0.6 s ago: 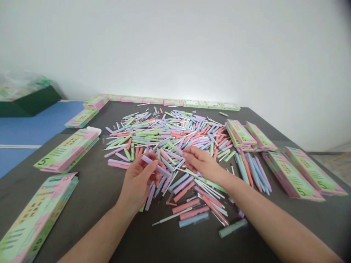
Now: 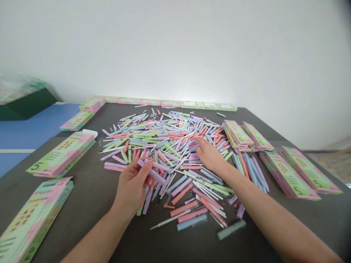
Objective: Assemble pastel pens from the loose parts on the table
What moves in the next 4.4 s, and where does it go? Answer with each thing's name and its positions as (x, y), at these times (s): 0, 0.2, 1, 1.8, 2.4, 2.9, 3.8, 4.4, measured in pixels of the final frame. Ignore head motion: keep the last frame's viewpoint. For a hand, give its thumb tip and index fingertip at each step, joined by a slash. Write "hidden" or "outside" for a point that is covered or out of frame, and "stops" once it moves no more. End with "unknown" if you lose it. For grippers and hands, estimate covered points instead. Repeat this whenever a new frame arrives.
right hand: (197, 148)/(191, 141) (192, 154)/(190, 145) (179, 160)/(176, 148) (195, 164)/(187, 158) (196, 149)/(186, 145) (203, 153)/(193, 150) (199, 139)/(193, 139) (193, 143)/(191, 144)

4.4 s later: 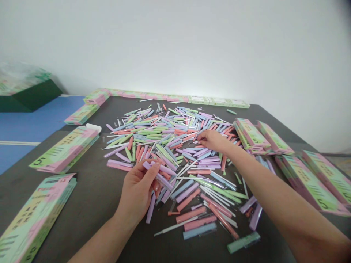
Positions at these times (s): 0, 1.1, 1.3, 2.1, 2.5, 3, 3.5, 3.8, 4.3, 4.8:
purple pen upper barrel: (158, 176) (158, 176) (157, 176) (158, 177) (158, 177) (159, 176) (159, 177) (160, 177) (161, 179) (168, 189)
purple tapered pen barrel: (166, 170) (166, 171) (165, 171) (166, 171) (166, 171) (166, 171) (167, 171) (167, 171) (167, 171) (175, 187)
small pen click plunger: hidden hidden hidden hidden hidden hidden hidden hidden (199, 152) (189, 182)
left hand: (163, 164)/(161, 167) (162, 163)/(162, 167) (162, 163)/(162, 167) (162, 164)/(161, 167) (162, 164)/(162, 168) (162, 164)/(162, 168) (163, 165)/(162, 169) (162, 164)/(162, 170) (165, 167)/(164, 169) (173, 175)/(172, 179)
right hand: (200, 141)/(198, 143) (194, 135)/(197, 137) (190, 138)/(191, 143) (197, 160)/(192, 160) (199, 164)/(194, 164) (202, 165)/(197, 167) (195, 163)/(192, 162) (194, 164)/(193, 161) (198, 154)/(199, 159) (191, 186)/(188, 184)

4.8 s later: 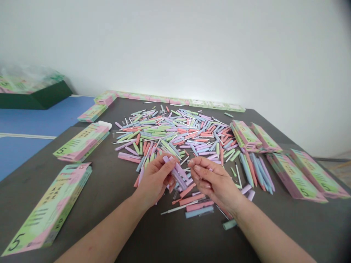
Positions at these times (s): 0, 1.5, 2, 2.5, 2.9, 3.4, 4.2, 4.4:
purple pen upper barrel: (174, 172) (178, 185) (179, 184) (181, 186) (181, 186) (180, 184) (171, 173) (173, 175)
purple tapered pen barrel: (180, 170) (181, 177) (181, 176) (183, 179) (183, 179) (182, 176) (175, 173) (177, 176)
small pen click plunger: (191, 167) (190, 173) (198, 167) (195, 173) (196, 174) (192, 175) (203, 163) (200, 166)
left hand: (179, 159)/(178, 165) (191, 174)/(188, 177) (190, 172)/(188, 180) (193, 179)/(191, 183) (192, 180)/(192, 180) (193, 178)/(192, 177) (174, 157)/(179, 165) (179, 162)/(181, 173)
right hand: (193, 168)/(190, 168) (191, 177)/(190, 172) (202, 162)/(199, 163) (200, 170)/(200, 168) (200, 172)/(200, 169) (194, 176)/(188, 171) (206, 158)/(205, 160) (203, 163)/(201, 162)

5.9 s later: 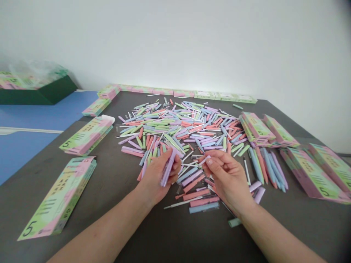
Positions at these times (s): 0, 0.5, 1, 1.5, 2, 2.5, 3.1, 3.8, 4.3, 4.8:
purple pen upper barrel: (168, 168) (179, 168) (185, 167) (186, 181) (195, 174) (194, 172) (183, 160) (180, 159) (183, 160) (188, 166)
purple tapered pen barrel: (166, 168) (172, 169) (172, 168) (183, 165) (185, 170) (183, 168) (173, 157) (171, 155) (173, 157) (176, 162)
small pen click plunger: (204, 161) (197, 180) (197, 178) (212, 161) (205, 168) (199, 169) hidden hidden hidden hidden
white ink refill: hidden hidden hidden hidden hidden hidden hidden (194, 162) (199, 159) (202, 160)
left hand: (175, 148)/(178, 162) (179, 150)/(183, 161) (181, 151)/(185, 165) (192, 167)/(190, 179) (195, 172)/(192, 180) (195, 170)/(193, 177) (182, 156)/(184, 166) (180, 154)/(181, 163) (181, 156)/(183, 165) (186, 162)/(187, 170)
right hand: (207, 160)/(206, 155) (199, 177)/(198, 173) (193, 181)/(195, 177) (215, 162)/(216, 156) (205, 170)/(206, 164) (203, 171)/(199, 164) (205, 158)/(200, 157) (197, 166)/(194, 167) (204, 164)/(202, 166) (211, 164)/(205, 163)

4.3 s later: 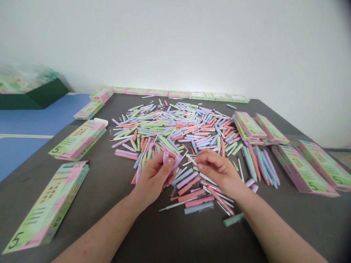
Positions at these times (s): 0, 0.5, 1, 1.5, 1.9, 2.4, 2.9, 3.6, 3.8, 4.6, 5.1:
purple pen upper barrel: (176, 161) (181, 168) (183, 171) (187, 174) (188, 176) (187, 175) (190, 187) (176, 174) (175, 172) (164, 164) (157, 162)
purple tapered pen barrel: (166, 159) (169, 164) (172, 167) (175, 171) (176, 171) (175, 170) (180, 176) (220, 160) (233, 153) (221, 150) (203, 143)
white ink refill: (192, 160) (195, 161) (197, 164) (198, 171) (198, 175) (204, 170) (215, 185) (199, 168) (184, 157) (176, 142) (170, 137)
left hand: (174, 157)/(176, 167) (178, 163)/(181, 171) (184, 168)/(183, 175) (189, 175)/(185, 180) (189, 175)/(184, 181) (186, 173)/(183, 179) (190, 185)/(189, 190) (177, 172)/(178, 175) (174, 168)/(175, 171) (165, 154)/(170, 158) (162, 151)/(167, 142)
right hand: (198, 165)/(196, 167) (204, 164)/(198, 163) (211, 164)/(201, 162) (206, 178)/(196, 177) (207, 177)/(198, 176) (211, 177)/(210, 168) (191, 178)/(183, 169) (223, 150)/(214, 151) (240, 153)/(230, 149) (213, 147)/(210, 152) (199, 145)/(195, 145)

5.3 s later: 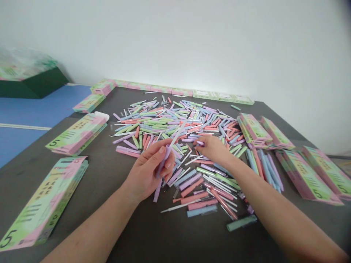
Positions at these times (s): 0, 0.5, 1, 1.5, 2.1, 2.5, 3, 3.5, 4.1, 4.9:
purple pen upper barrel: (164, 161) (163, 161) (166, 165) (188, 176) (190, 181) stops
purple tapered pen barrel: (201, 144) (196, 142) (228, 135) (293, 168) (298, 179) (299, 180) (274, 179) (262, 172) (272, 156) (253, 158)
white ink refill: (178, 135) (177, 135) (184, 138) (206, 167) (210, 172) stops
small metal spring: hidden hidden (206, 130) (250, 152) (246, 162) (245, 165) (232, 168) (225, 167) (220, 166) (219, 169)
left hand: (168, 150)/(175, 142) (169, 150)/(175, 143) (172, 154)/(178, 148) (188, 176)/(197, 175) (189, 179)/(198, 180) (189, 180)/(197, 179) (189, 180)/(197, 180) (196, 181)/(202, 184) (191, 179)/(197, 179) (193, 179)/(197, 181)
right hand: (198, 147)/(195, 146) (195, 144)/(193, 145) (210, 132)/(207, 131) (258, 151)/(254, 147) (255, 161)/(253, 156) (257, 162)/(253, 157) (235, 168)/(232, 165) (230, 164)/(226, 163) (284, 145)/(267, 153) (261, 157)/(245, 156)

